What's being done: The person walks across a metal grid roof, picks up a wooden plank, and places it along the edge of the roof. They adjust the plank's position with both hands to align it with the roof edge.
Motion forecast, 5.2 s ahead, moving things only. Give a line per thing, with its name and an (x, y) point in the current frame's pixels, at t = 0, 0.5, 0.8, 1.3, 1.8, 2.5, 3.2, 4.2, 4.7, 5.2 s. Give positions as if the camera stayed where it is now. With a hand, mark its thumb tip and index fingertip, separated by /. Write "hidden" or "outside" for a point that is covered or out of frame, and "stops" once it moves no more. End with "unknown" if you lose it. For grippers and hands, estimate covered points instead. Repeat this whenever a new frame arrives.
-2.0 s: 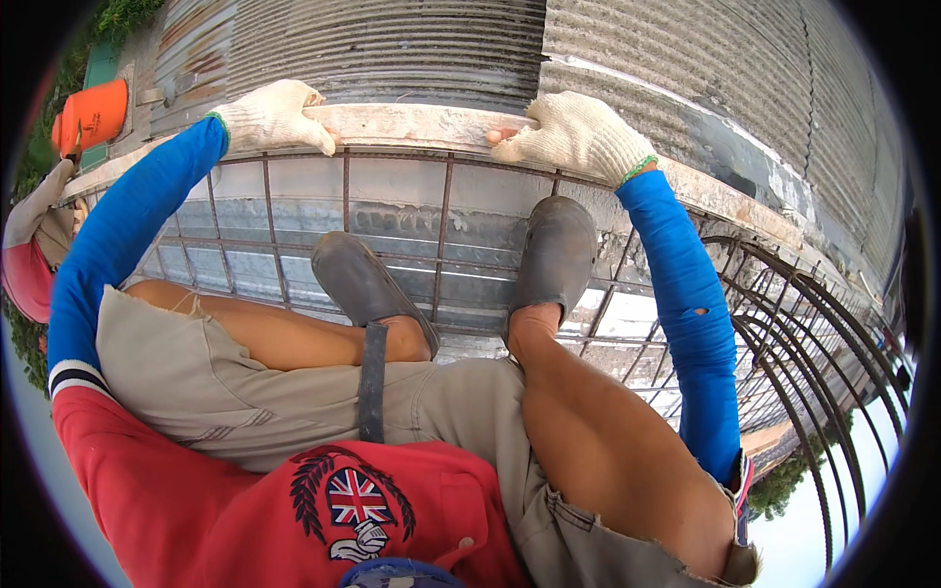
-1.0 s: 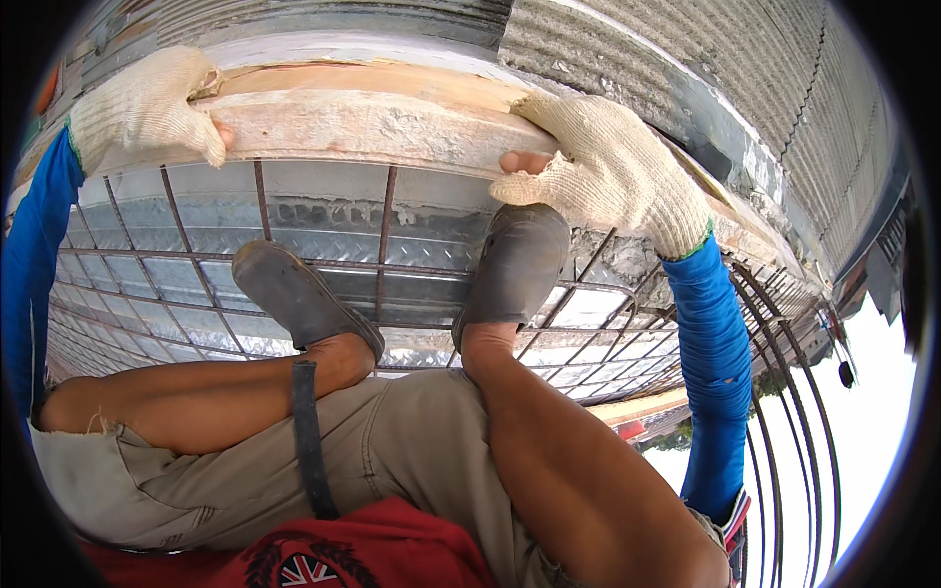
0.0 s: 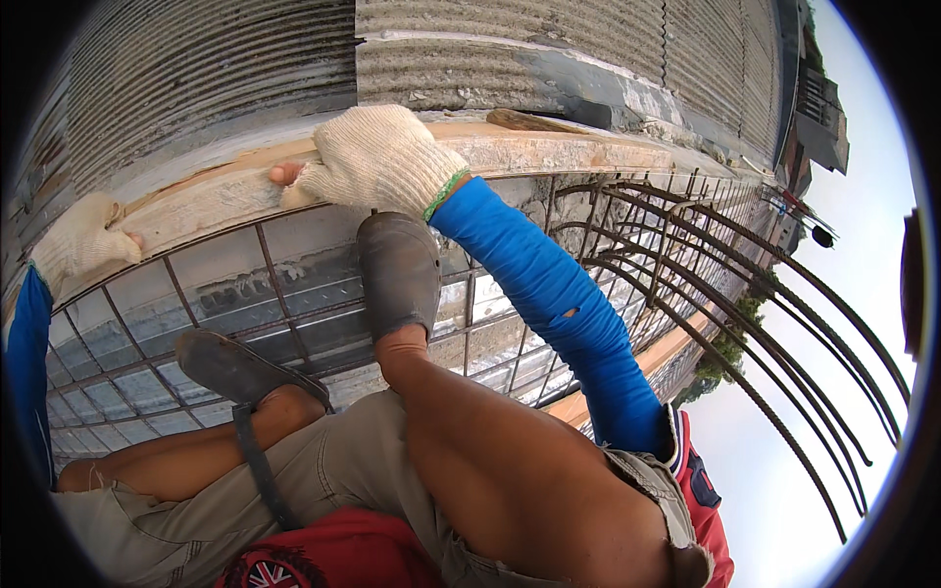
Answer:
long wooden plank: (221, 197) (215, 195) (217, 194) (279, 181) (277, 163) (276, 164) (274, 165) (281, 178) (264, 179) (260, 178)
left hand: (127, 256)/(116, 240) (147, 234)/(122, 237) (151, 235)/(125, 237) (142, 234)/(128, 231) stops
right hand: (276, 194)/(352, 176) (290, 185)/(346, 164) (291, 188)/(339, 162) (397, 96)/(422, 95) (578, 169)/(561, 162) (589, 156)/(584, 149) (554, 181)/(554, 177) (588, 117)/(597, 108) (550, 114)/(568, 111) (562, 128)/(541, 119)

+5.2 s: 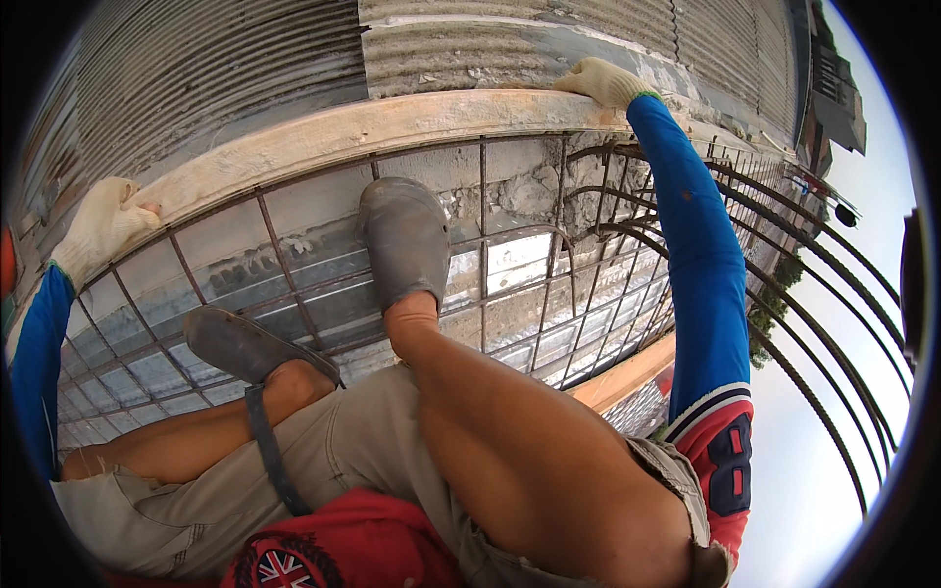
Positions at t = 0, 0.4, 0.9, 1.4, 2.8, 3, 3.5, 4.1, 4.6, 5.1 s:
long wooden plank: (265, 154) (261, 158) (271, 150) (273, 144) (277, 134) (279, 134) (276, 138) stops
left hand: (148, 216)/(127, 219) (154, 217)/(136, 210) (182, 208)/(157, 197) (185, 207)/(160, 197) stops
right hand: (572, 95)/(549, 88) (576, 96)/(549, 90) (572, 90)/(585, 97) (578, 97)/(573, 93) (577, 97)/(571, 85) (576, 94)/(568, 85) (571, 92)/(563, 87) (568, 92)/(576, 92) stops

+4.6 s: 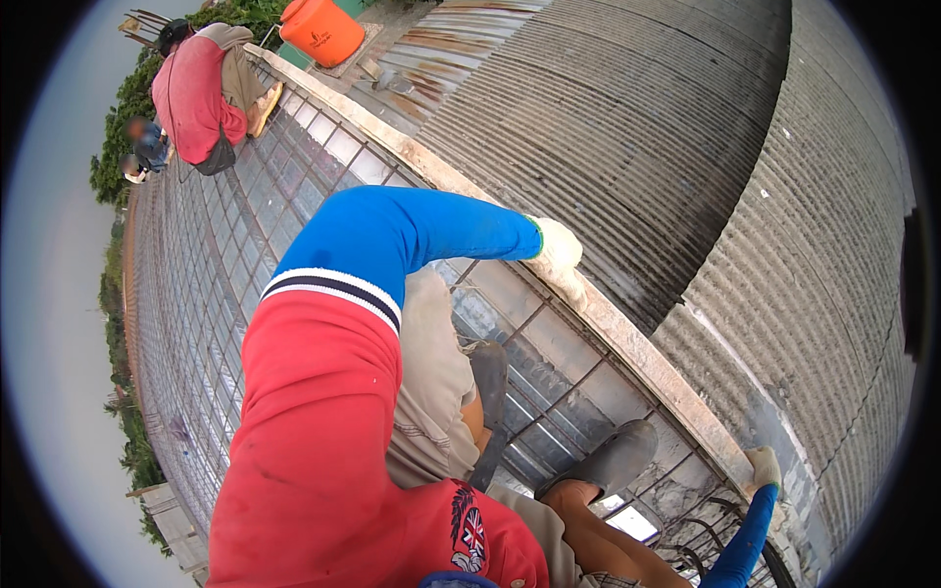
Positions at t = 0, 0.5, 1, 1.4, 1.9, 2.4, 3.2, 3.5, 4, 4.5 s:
long wooden plank: (613, 328) (609, 330) (613, 326) (622, 322) (615, 323) (614, 327) (613, 326) (616, 325) (609, 324) (595, 319)
left hand: (576, 309)/(552, 271) (575, 310)/(548, 272) (592, 299)/(553, 272) (599, 298)/(563, 269) (598, 300)/(556, 271) (596, 299)/(556, 271) (592, 299)/(552, 272) (593, 298)/(556, 270) (589, 296)/(549, 268) (575, 292)/(538, 263)
right hand: (745, 453)/(745, 463) (742, 451)/(743, 460) (744, 462)/(744, 456) (750, 467)/(756, 441) (748, 454)/(756, 437) (746, 458)/(749, 452) (742, 456)/(741, 451) (746, 461)/(742, 453) (743, 461)/(739, 453) (727, 454)/(728, 445)

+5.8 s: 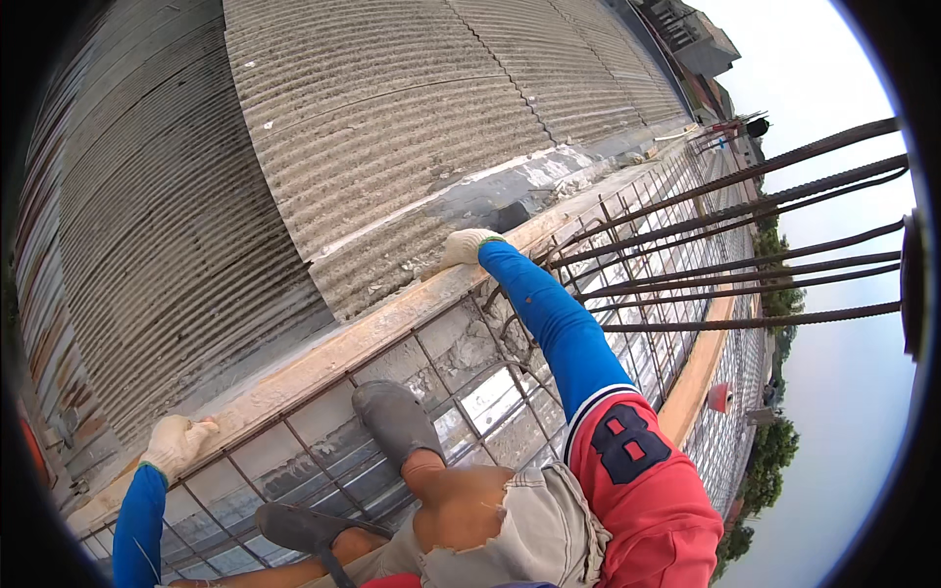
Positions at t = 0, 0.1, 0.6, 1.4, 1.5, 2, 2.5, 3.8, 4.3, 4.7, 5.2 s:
long wooden plank: (279, 390) (290, 385) (281, 384) (271, 387) (271, 393) (271, 391) (272, 393) (279, 371) (286, 360) stops
left hand: (213, 427)/(194, 441) (208, 426)/(191, 437) (202, 420)/(187, 429) (211, 420)/(191, 433) (210, 420)/(189, 432) (210, 420)/(191, 438) (215, 416)/(192, 433) (230, 405)/(211, 421) (233, 402)/(213, 413) stops
right hand: (444, 277)/(459, 265) (445, 275)/(457, 266) (449, 269)/(459, 260) (457, 269)/(464, 261) (458, 267)/(460, 259) (480, 256)/(462, 259) (476, 260)/(475, 258) (475, 245)/(483, 245) (461, 247)/(470, 245) (455, 243)/(465, 241) (448, 241)/(458, 239)

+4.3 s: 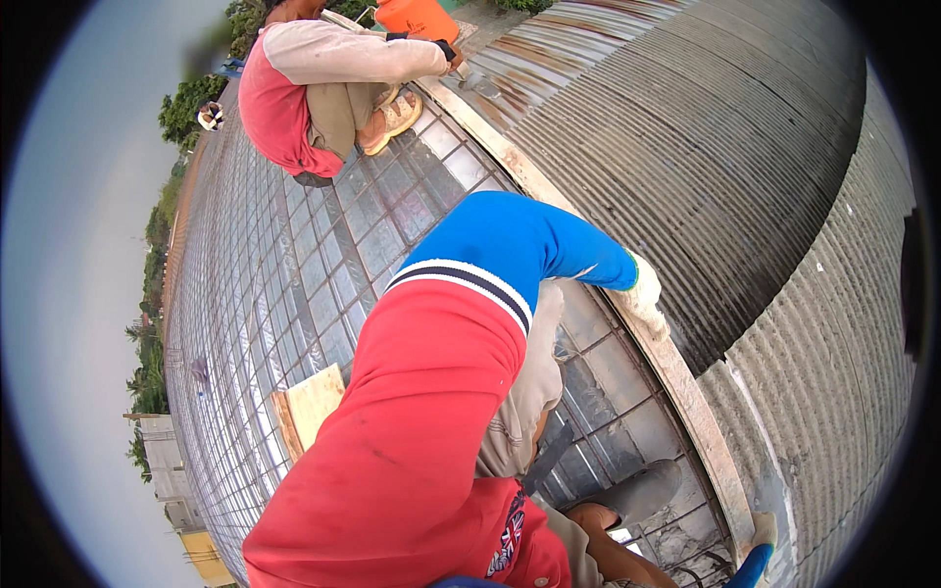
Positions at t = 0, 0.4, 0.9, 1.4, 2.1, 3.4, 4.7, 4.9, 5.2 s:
right hand: (750, 504)/(750, 511) (754, 498)/(754, 505) (756, 491)/(756, 499) (752, 509)/(753, 516) (745, 528)/(748, 524) (749, 516)/(746, 525) stops

